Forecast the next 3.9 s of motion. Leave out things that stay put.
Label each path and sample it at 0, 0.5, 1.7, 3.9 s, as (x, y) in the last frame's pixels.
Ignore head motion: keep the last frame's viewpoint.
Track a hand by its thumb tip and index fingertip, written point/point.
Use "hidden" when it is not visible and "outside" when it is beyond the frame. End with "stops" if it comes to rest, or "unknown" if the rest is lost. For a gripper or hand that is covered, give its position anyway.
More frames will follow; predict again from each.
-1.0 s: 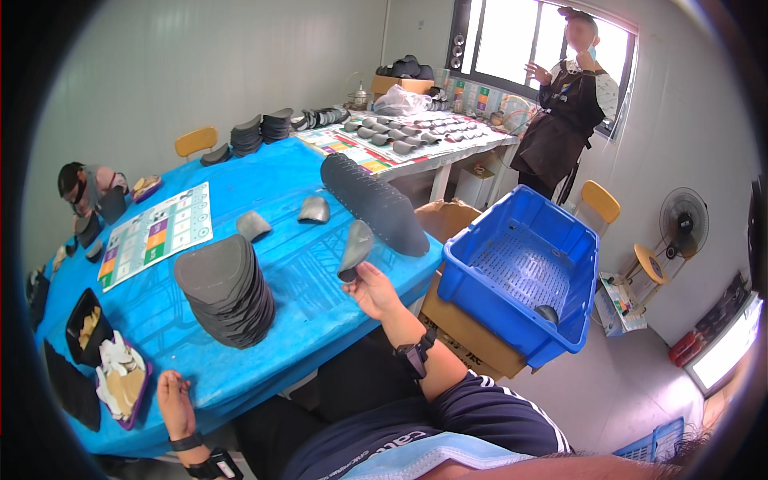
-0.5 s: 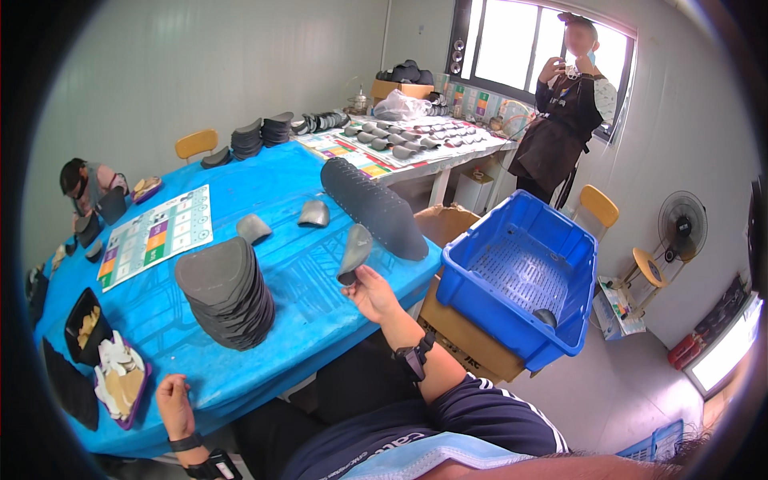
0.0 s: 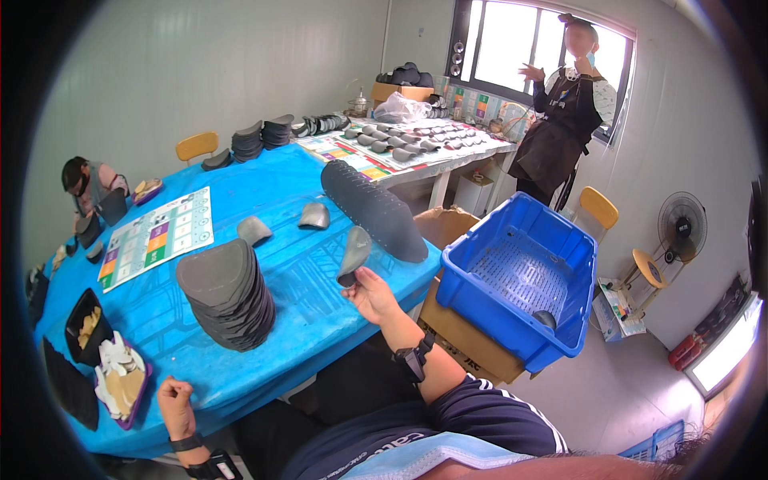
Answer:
left hand: (186, 383)/(183, 384) (165, 395)/(165, 389) (179, 384)/(182, 387) (179, 370)/(182, 363)

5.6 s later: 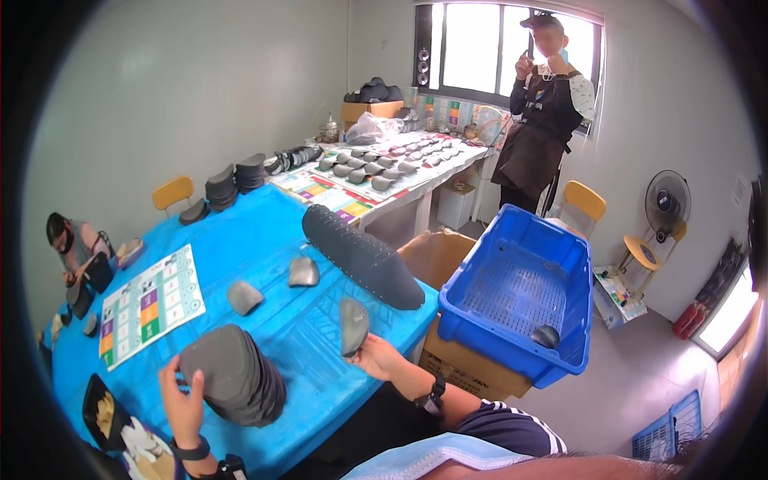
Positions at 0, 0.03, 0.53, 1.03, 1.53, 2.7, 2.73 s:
curved grey toe cap: (353, 325) (353, 326) (359, 337) (370, 337) (372, 335) (400, 325) (402, 323)
flat dark grey half-round sheet: (216, 360) (216, 360) (218, 368) (221, 369) (164, 351) (150, 370) (143, 367)
left hand: (193, 372)/(173, 353) (197, 375)/(175, 353) (203, 384)/(179, 360) (197, 383)/(173, 356) (145, 377)/(128, 356) (151, 397)/(131, 376) (145, 392)/(123, 370)
right hand: (358, 332)/(347, 333) (357, 333)/(347, 333) (359, 342)/(353, 345) (363, 348)/(360, 349) (364, 347)/(360, 349) (377, 340)/(377, 347) (380, 336)/(380, 344)

